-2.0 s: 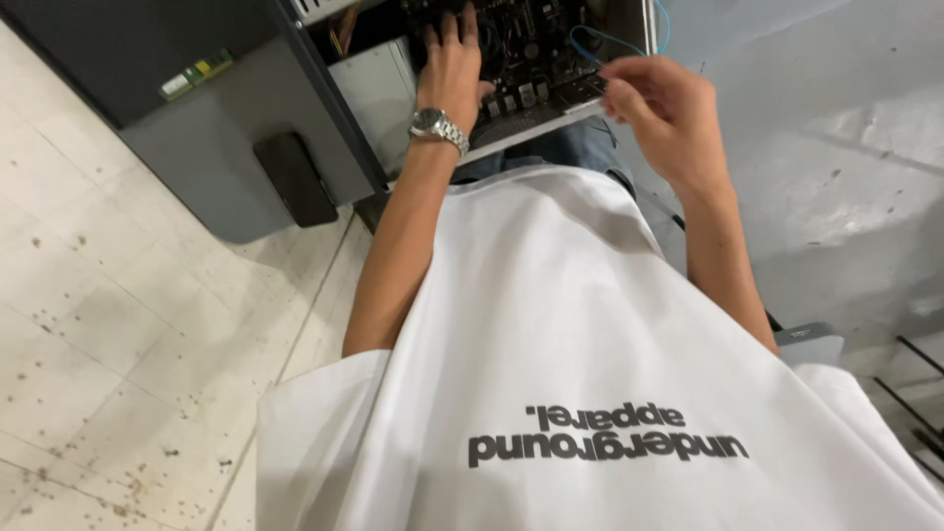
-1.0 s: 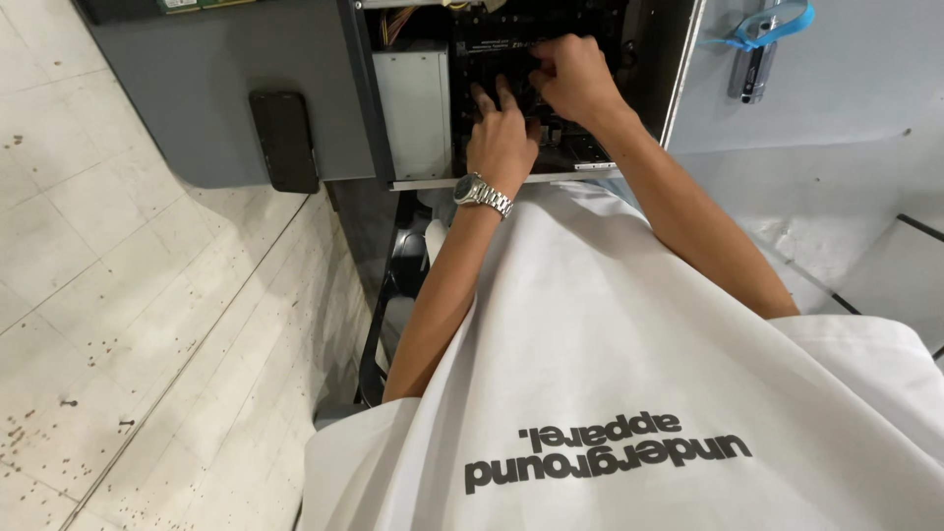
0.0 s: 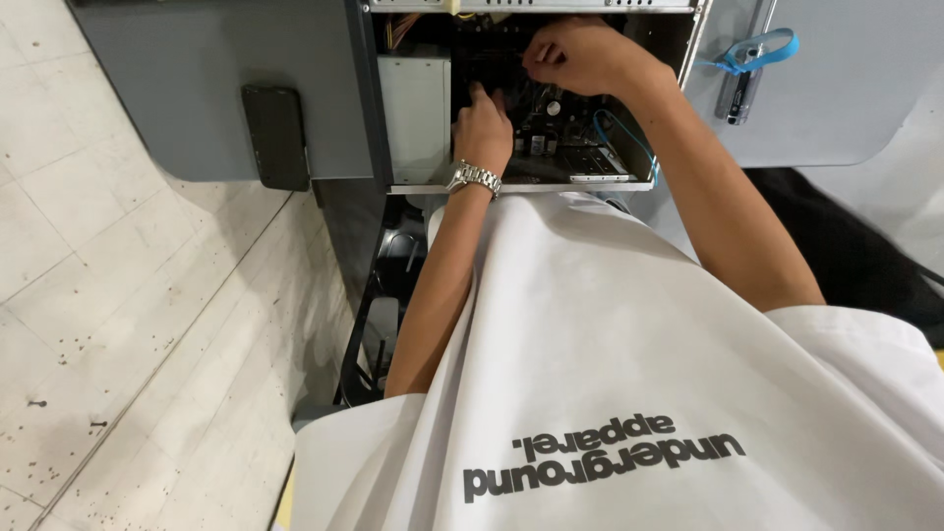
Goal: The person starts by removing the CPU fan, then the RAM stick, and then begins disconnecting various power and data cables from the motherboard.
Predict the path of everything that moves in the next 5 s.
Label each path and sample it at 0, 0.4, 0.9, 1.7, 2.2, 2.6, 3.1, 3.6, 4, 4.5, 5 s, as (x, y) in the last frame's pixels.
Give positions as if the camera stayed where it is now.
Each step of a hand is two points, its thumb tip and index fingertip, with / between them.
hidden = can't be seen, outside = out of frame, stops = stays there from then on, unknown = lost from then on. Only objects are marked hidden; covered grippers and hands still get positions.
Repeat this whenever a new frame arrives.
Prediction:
left hand: (502, 90)/(486, 90) (491, 113)/(478, 72) (484, 116)/(490, 87) (490, 130)/(482, 84) (494, 130)/(486, 84) (494, 138)/(481, 90) (495, 141)/(481, 87) (502, 131)/(482, 71) (501, 133)/(487, 54) (492, 136)/(484, 64) (487, 128)/(485, 61)
right hand: (532, 79)/(522, 76) (519, 63)/(507, 58) (516, 72)/(517, 61) (534, 90)/(538, 64) (539, 81)/(539, 65) (532, 89)/(532, 72) (535, 91)/(532, 73) (555, 77)/(520, 33) (518, 67)/(505, 52) (503, 66)/(488, 39) (531, 109)/(524, 64)

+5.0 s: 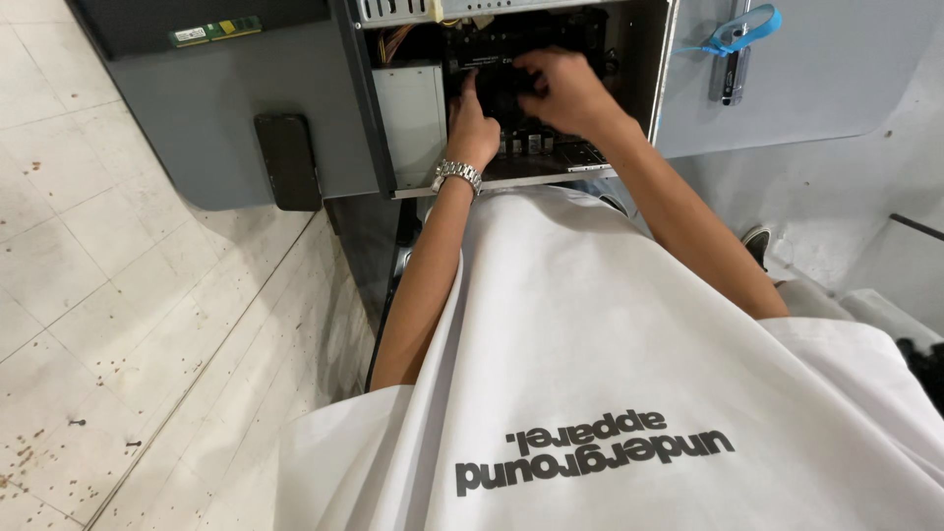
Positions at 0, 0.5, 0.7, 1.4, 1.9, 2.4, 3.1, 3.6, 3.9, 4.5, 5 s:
left hand: (480, 130)/(472, 69) (483, 127)/(474, 72) (483, 129)/(471, 70) (482, 131)/(466, 71) (485, 132)/(466, 73) (487, 154)/(493, 130) (396, 153)/(415, 136) (420, 157)/(435, 142) (423, 159)/(436, 140) (384, 165)/(396, 148) (360, 174)/(369, 155)
right hand: (519, 107)/(508, 65) (524, 138)/(507, 63) (523, 138)/(508, 62) (519, 140)/(507, 65) (517, 141)/(501, 63) (515, 143)/(510, 71) (520, 142)/(516, 73) (519, 144)/(515, 76) (519, 141)/(514, 74) (558, 124)/(556, 96) (652, 153)/(654, 140)

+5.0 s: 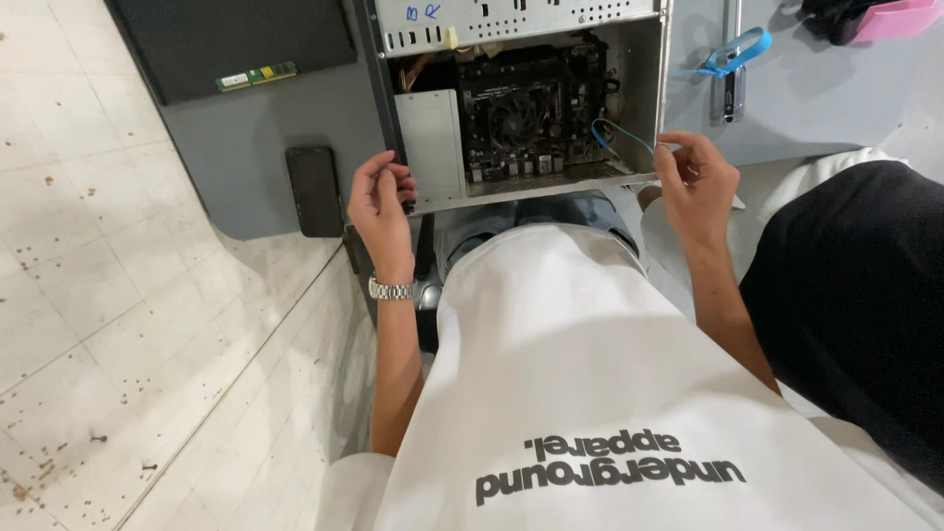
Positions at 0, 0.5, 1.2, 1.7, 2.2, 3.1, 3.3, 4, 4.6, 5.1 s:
green RAM stick: (257, 75) (257, 75) (257, 75) (257, 75) (257, 75) (257, 75) (257, 75) (270, 71) (249, 34) (477, 113)
left hand: (385, 183)/(394, 166) (385, 179)/(378, 167) (387, 180)/(386, 170) (394, 172)/(388, 158) (519, 153)/(496, 121) (370, 135)/(377, 131) (298, 132)/(290, 120) (256, 83)/(245, 77) (244, 61)/(243, 55) (466, 146)/(470, 133)
right hand: (662, 157)/(663, 145) (673, 154)/(676, 138) (669, 149)/(667, 138) (640, 145)/(636, 138) (545, 145)/(542, 123) (587, 148)/(579, 138) (598, 173)/(593, 163) (579, 210)/(574, 201) (568, 189)/(564, 176) (501, 129)/(510, 77)

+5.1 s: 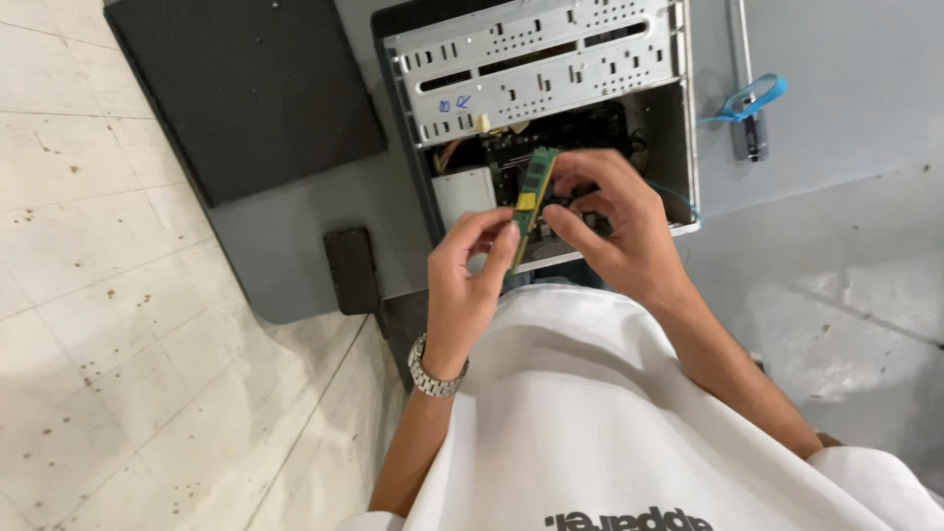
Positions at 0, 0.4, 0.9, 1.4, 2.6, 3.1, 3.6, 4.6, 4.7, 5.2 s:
green RAM stick: (528, 207) (646, 196) (679, 211) (597, 236) hidden hidden hidden hidden hidden hidden
left hand: (519, 237)/(518, 222) (579, 220)/(589, 197) (620, 234)/(630, 221) (564, 242)/(574, 228) (543, 196)/(534, 190) (546, 219)/(522, 182) (542, 217)/(526, 186) (536, 219)/(539, 198) stops
right hand: (550, 216)/(555, 169) (677, 196)/(673, 179) (665, 220)/(661, 210) (613, 243)/(611, 237) (533, 161)/(538, 157) (538, 161)/(529, 159) (544, 163)/(543, 164) (551, 160)/(551, 163) (541, 165)/(542, 164) (550, 164)/(545, 169)

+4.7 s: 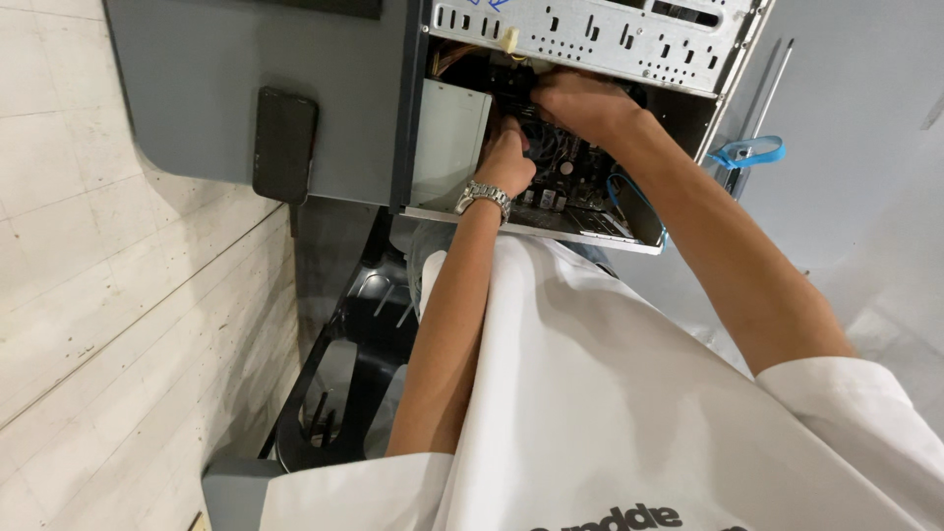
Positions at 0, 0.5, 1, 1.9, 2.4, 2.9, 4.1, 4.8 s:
left hand: (518, 173)/(528, 154) (511, 171)/(523, 154) (530, 122)/(552, 80) (520, 99)/(536, 102) (530, 97)/(538, 101) (524, 97)/(536, 105) (525, 101)/(535, 112) (523, 105)/(535, 114)
right hand: (543, 118)/(544, 118) (552, 122)/(544, 126) (561, 116)/(556, 115) (623, 208)/(614, 192) (603, 153)/(585, 153) (594, 152)/(581, 145) (594, 149)/(586, 111) (597, 155)/(581, 161)

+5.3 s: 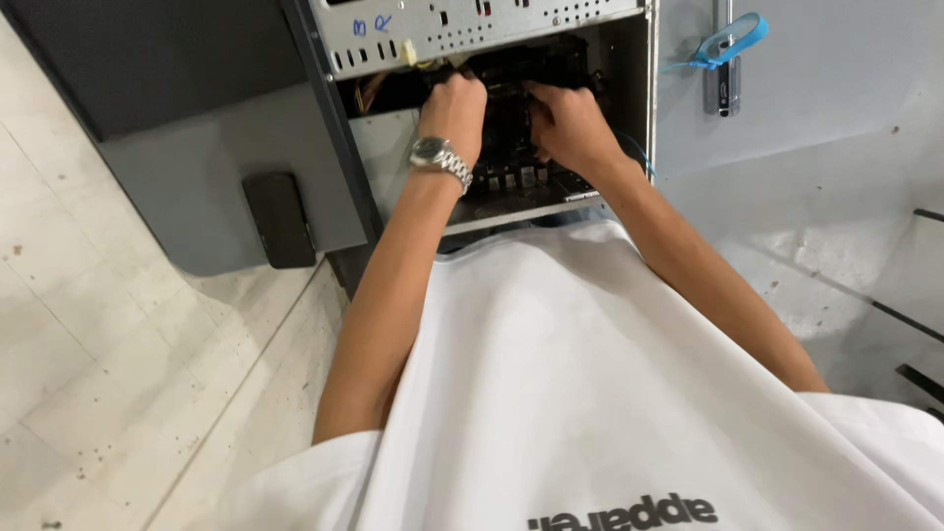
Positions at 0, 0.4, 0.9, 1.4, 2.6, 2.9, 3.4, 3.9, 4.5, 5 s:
left hand: (451, 120)/(468, 134) (492, 163)/(465, 134) (491, 121)/(470, 112) (504, 102)/(465, 92) (500, 120)/(460, 98) (479, 111)/(448, 93) (417, 76)/(434, 90) (514, 62)/(500, 50) (527, 154)/(505, 95) (336, 280)/(342, 271)
right hand: (549, 125)/(520, 98) (510, 96)/(497, 99) (500, 103)/(487, 104) (494, 101)/(482, 99) (493, 97)/(484, 99) (488, 101)/(479, 97) (585, 199)/(567, 187) (574, 232)/(559, 220) (606, 237)/(586, 225) (621, 229)/(618, 220)

